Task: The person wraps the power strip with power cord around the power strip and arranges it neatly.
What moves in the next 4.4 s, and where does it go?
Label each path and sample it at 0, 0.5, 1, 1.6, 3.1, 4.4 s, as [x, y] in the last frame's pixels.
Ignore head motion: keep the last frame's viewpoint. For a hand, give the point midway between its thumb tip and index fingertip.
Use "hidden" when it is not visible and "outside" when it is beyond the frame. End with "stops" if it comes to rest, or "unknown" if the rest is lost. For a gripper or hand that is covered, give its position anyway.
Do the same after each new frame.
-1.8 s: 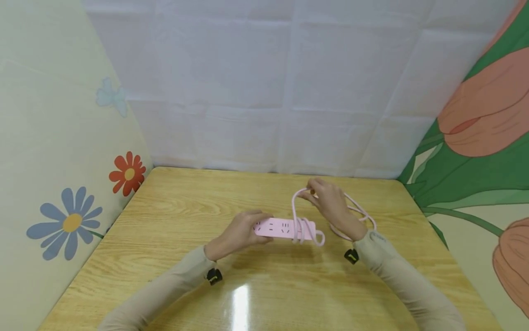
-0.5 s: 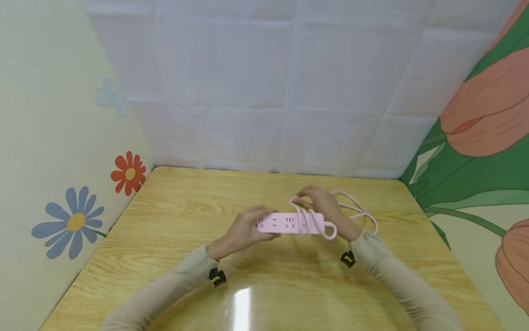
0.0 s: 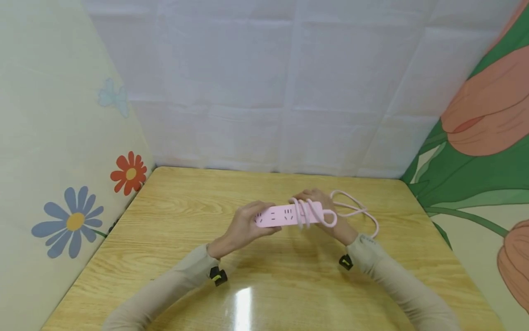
pink power strip with cord: [289, 214] [287, 207] [282, 200] [274, 193] [267, 194] [271, 206]
left hand: [280, 220] [277, 214] [273, 208] [266, 204] [259, 204] [261, 215]
right hand: [297, 205] [298, 201] [289, 201] [286, 228] [289, 234] [292, 232]

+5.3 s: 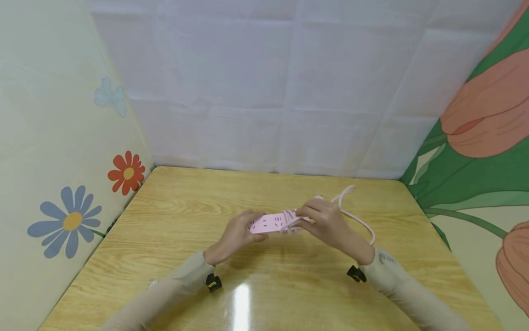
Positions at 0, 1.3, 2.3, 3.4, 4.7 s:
pink power strip with cord: [279, 222] [285, 229] [287, 230] [289, 227] [285, 207]
left hand: [268, 228] [275, 234] [277, 234] [279, 230] [278, 216]
right hand: [296, 221] [305, 209] [311, 198] [300, 212] [296, 212]

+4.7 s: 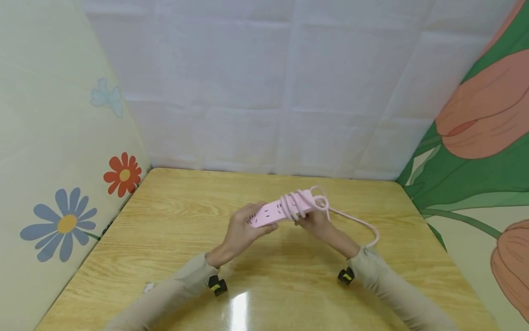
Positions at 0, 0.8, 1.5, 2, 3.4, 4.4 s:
pink power strip with cord: [282, 209] [276, 195] [271, 191] [266, 192] [262, 196] [266, 197]
left hand: [275, 218] [269, 208] [263, 203] [258, 203] [257, 208] [257, 209]
right hand: [293, 213] [297, 217] [297, 224] [299, 223] [304, 216] [311, 210]

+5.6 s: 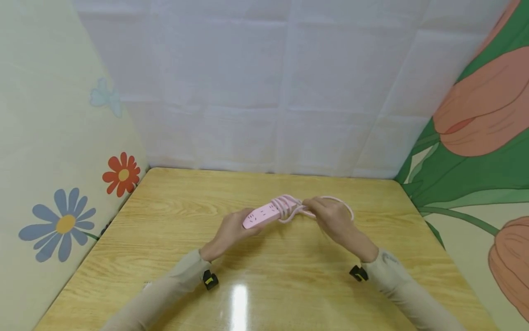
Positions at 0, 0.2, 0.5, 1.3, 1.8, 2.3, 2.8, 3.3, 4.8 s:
pink power strip with cord: [271, 212] [271, 212] [273, 217] [280, 226] [284, 229] [286, 237] [288, 239] [291, 241] [294, 219]
left hand: [261, 223] [262, 223] [264, 226] [270, 234] [273, 237] [277, 242] [278, 243] [280, 245] [281, 226]
right hand: [306, 208] [308, 205] [305, 208] [303, 205] [300, 205] [297, 208] [299, 208] [299, 212] [294, 210]

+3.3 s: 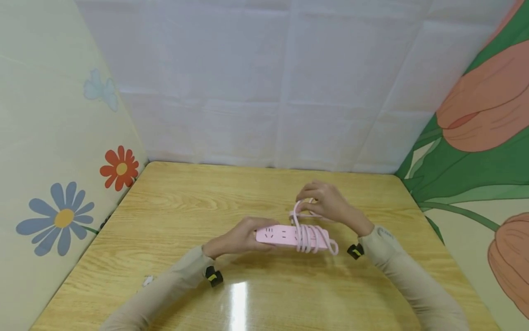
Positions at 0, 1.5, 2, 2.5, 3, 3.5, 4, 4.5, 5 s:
pink power strip with cord: [292, 236] [295, 215] [295, 203] [290, 197] [282, 185] [274, 178] [266, 173] stops
left hand: [280, 241] [282, 222] [282, 213] [278, 207] [271, 196] [265, 189] [259, 185] stops
right hand: [300, 207] [295, 206] [297, 200] [310, 207] [305, 200] [305, 198] [307, 194] [305, 195] [321, 173]

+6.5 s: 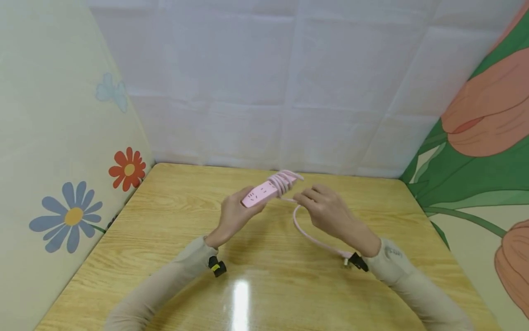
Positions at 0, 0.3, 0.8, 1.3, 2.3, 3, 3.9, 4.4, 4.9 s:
pink power strip with cord: [269, 189] [274, 200] [276, 202] [281, 206] [284, 220] [290, 231] [297, 226] [299, 208] [298, 187]
left hand: [262, 199] [266, 208] [269, 211] [273, 215] [273, 224] [278, 231] [281, 227] [283, 212] [284, 195]
right hand: [303, 200] [304, 201] [304, 201] [294, 206] [306, 197] [304, 188] [308, 188] [303, 191] [311, 186]

